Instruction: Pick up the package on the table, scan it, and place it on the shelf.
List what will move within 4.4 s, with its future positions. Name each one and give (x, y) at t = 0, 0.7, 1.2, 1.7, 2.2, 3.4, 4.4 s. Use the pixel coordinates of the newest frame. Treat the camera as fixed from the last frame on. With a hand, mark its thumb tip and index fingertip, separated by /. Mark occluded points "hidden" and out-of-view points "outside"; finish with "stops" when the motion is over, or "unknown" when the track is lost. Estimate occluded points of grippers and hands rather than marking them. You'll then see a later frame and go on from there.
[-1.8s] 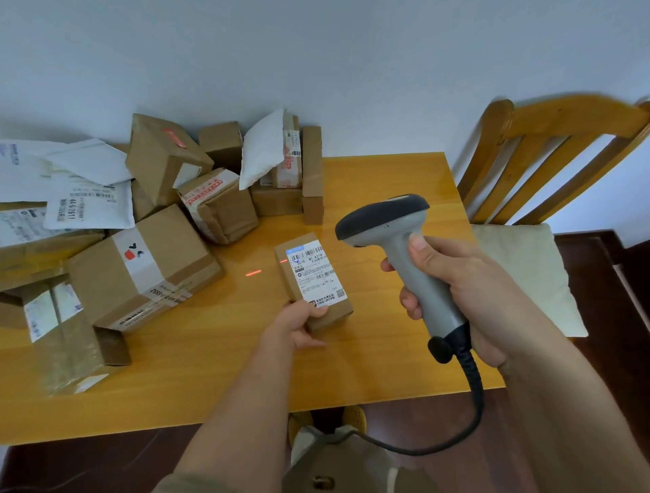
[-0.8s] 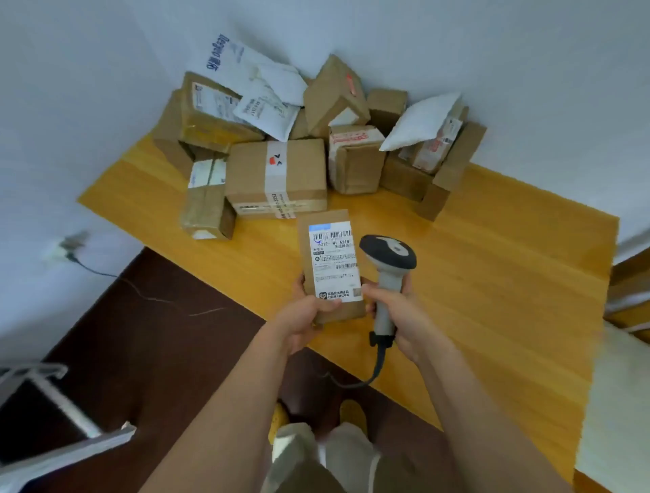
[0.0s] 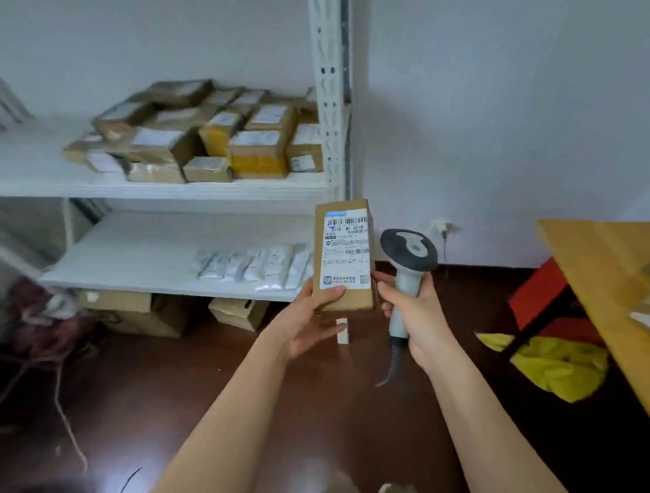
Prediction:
gray handheld barcode scanner: (407, 276) (115, 172) (67, 127) (48, 115) (60, 98) (66, 90) (307, 345)
narrow cardboard box with blue-marked label: (343, 255) (33, 197) outside outside (46, 108) (26, 79) hidden
left hand: (349, 293)/(340, 276) (28, 210)/(54, 224) outside outside (46, 111)/(49, 125) (80, 86)/(81, 78) (370, 224)/(378, 231)
right hand: (376, 288)/(392, 263) (92, 189)/(98, 170) (49, 138)/(56, 129) (31, 123)/(44, 116) (46, 105)/(54, 96) (57, 93)/(67, 87) (307, 304)/(333, 310)

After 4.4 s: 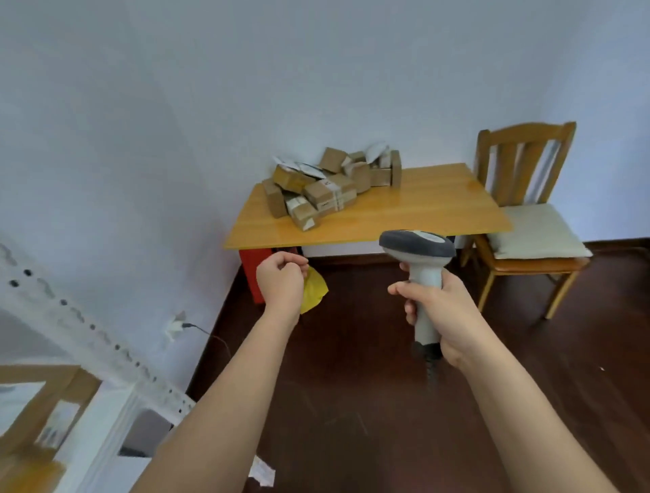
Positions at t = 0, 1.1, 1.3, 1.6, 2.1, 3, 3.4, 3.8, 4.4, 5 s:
gray handheld barcode scanner: (425, 276) (399, 143) (394, 137) (386, 143) (374, 150) (380, 149) (381, 151) (385, 149) (386, 150) (372, 145)
large cardboard box with printed white tape: (331, 193) (331, 193) (331, 193) (330, 193) (337, 197) (350, 204) (348, 205) (348, 204) (357, 213) (356, 208)
left hand: (287, 277)/(305, 264) (339, 181)/(344, 181) (344, 179)/(338, 181) (344, 186)/(337, 184) (344, 194)/(328, 179) (350, 181)/(333, 178) (353, 176)/(330, 184) (360, 178)/(329, 182) (352, 194)/(336, 200) (360, 197)/(350, 198)
right hand: (392, 286)/(396, 267) (389, 147)/(389, 143) (386, 141)/(385, 138) (378, 147)/(378, 145) (366, 153)/(366, 152) (372, 152)/(372, 150) (373, 154)/(374, 153) (378, 151)/(378, 150) (378, 153)/(378, 151) (365, 142)/(364, 146)

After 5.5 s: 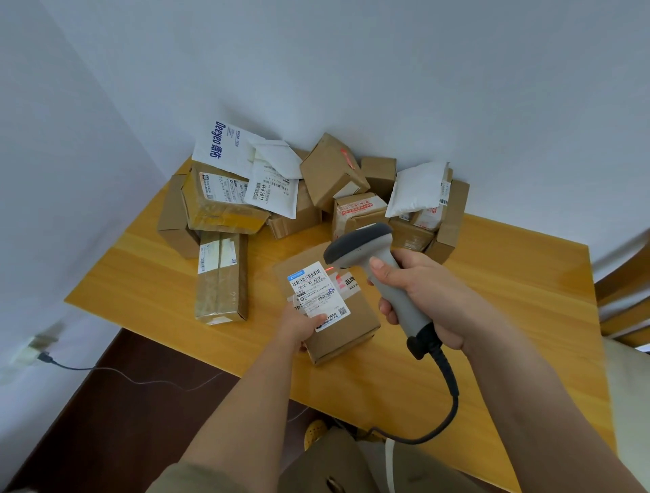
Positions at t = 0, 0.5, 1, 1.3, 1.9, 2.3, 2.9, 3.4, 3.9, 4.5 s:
gray handheld barcode scanner: (386, 274) (392, 271) (382, 270) (371, 285) (370, 315) (256, 437) hidden hidden hidden hidden
large cardboard box with printed white tape: (327, 303) (325, 302) (326, 301) (327, 300) (319, 321) outside hidden hidden hidden hidden
left hand: (327, 317)/(310, 311) (325, 317)/(316, 318) (324, 314)/(317, 314) (324, 314)/(315, 313) (323, 337)/(286, 312) outside unknown
right hand: (363, 259)/(361, 264) (368, 253)/(367, 259) (360, 253)/(357, 259) (349, 291)/(353, 282) (353, 324)/(357, 314) (236, 465)/(233, 448) unknown

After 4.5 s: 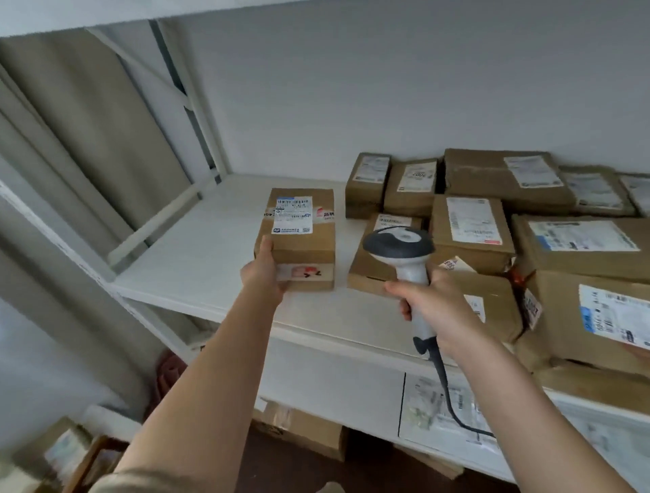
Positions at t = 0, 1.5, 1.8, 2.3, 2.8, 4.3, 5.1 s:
gray handheld barcode scanner: (410, 274) outside outside hidden hidden hidden hidden
large cardboard box with printed white tape: (298, 236) (342, 200) stops
left hand: (273, 234)/(271, 257) (576, 251)/(619, 253) outside unknown
right hand: (383, 282)/(393, 274) outside outside unknown

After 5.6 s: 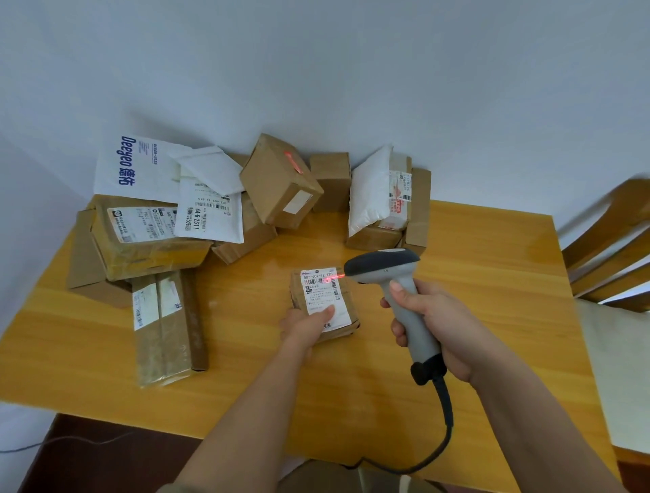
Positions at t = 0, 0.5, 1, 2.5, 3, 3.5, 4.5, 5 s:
gray handheld barcode scanner: (402, 297) (410, 297) (457, 317) hidden hidden hidden hidden hidden
right hand: (381, 282)/(377, 295) (390, 278)/(383, 289) (435, 301)/(426, 313) unknown

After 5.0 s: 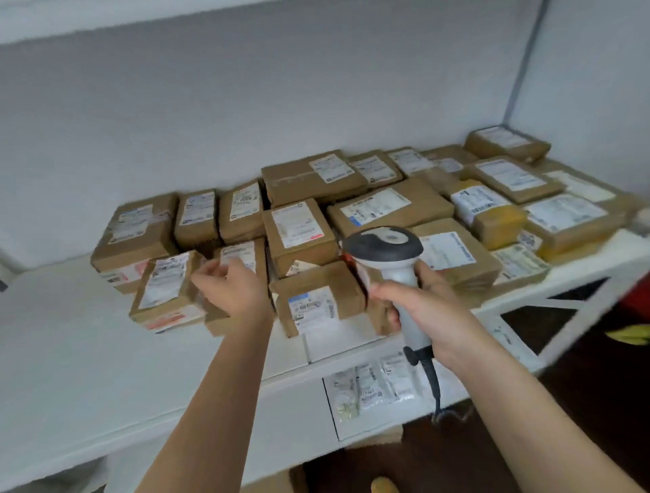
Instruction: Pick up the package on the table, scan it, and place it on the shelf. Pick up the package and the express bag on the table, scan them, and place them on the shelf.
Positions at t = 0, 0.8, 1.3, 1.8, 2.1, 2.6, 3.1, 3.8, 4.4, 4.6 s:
gray handheld barcode scanner: (398, 278) outside outside outside outside outside outside outside outside outside
left hand: (230, 266)/(218, 262) outside outside outside outside outside outside outside outside outside
right hand: (369, 287)/(376, 271) outside outside outside outside outside outside outside outside outside

